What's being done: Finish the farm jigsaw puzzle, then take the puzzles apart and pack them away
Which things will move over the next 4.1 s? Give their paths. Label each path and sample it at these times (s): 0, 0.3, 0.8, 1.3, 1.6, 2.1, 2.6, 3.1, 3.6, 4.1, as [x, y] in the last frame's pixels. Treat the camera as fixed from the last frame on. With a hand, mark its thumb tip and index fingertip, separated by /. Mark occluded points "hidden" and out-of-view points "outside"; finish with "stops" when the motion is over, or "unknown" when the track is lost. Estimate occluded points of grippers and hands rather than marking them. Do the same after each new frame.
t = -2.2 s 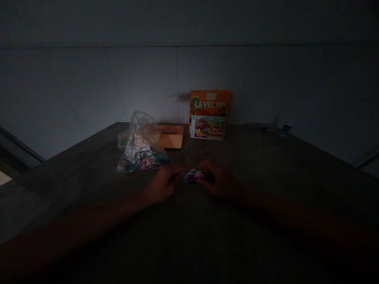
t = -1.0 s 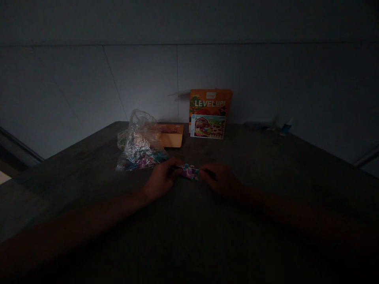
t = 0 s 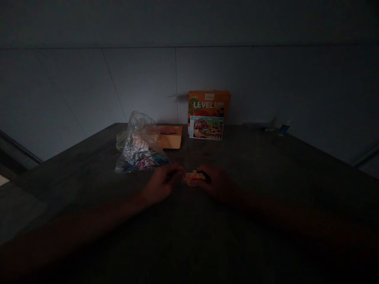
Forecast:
small stack of jigsaw pieces: [194, 177] [191, 176] [192, 175] [189, 175] [188, 175] [187, 174] [193, 189] [193, 181] [193, 194] [195, 188]
left hand: [185, 175]/[187, 176] [183, 176]/[187, 173] [186, 178]/[190, 174] [184, 174]/[187, 177] [184, 174]/[185, 178] [189, 179]/[189, 179] [190, 182]/[197, 184] [193, 191]/[191, 194] [194, 204]/[183, 212] [150, 130]/[150, 117]
right hand: [191, 184]/[194, 176] [194, 181]/[194, 176] [196, 177]/[196, 179] [196, 178]/[197, 181] [195, 179]/[196, 182] [195, 191]/[195, 178] [199, 187]/[193, 185] [197, 185]/[200, 183] [196, 202]/[201, 205] [195, 187]/[195, 193]

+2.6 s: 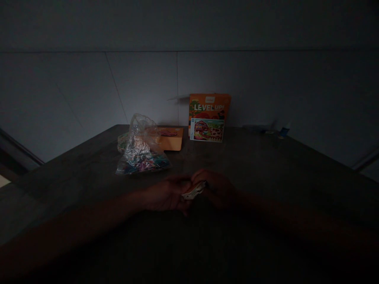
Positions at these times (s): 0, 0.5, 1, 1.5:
small stack of jigsaw pieces: [194, 191] [193, 183] [193, 196] [196, 190]
left hand: [190, 184]/[197, 186] [193, 193]/[192, 196] [194, 206]/[184, 214] [151, 132]/[151, 119]
right hand: [199, 190]/[194, 187] [198, 187]/[201, 185] [196, 204]/[201, 207] [196, 189]/[196, 196]

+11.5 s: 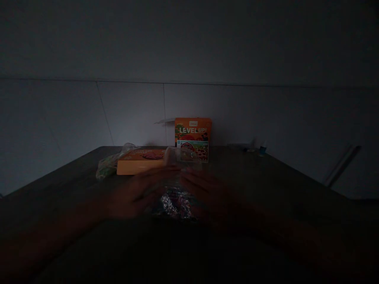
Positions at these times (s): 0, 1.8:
left hand: [161, 190]/[172, 172] [162, 180]/[165, 178]

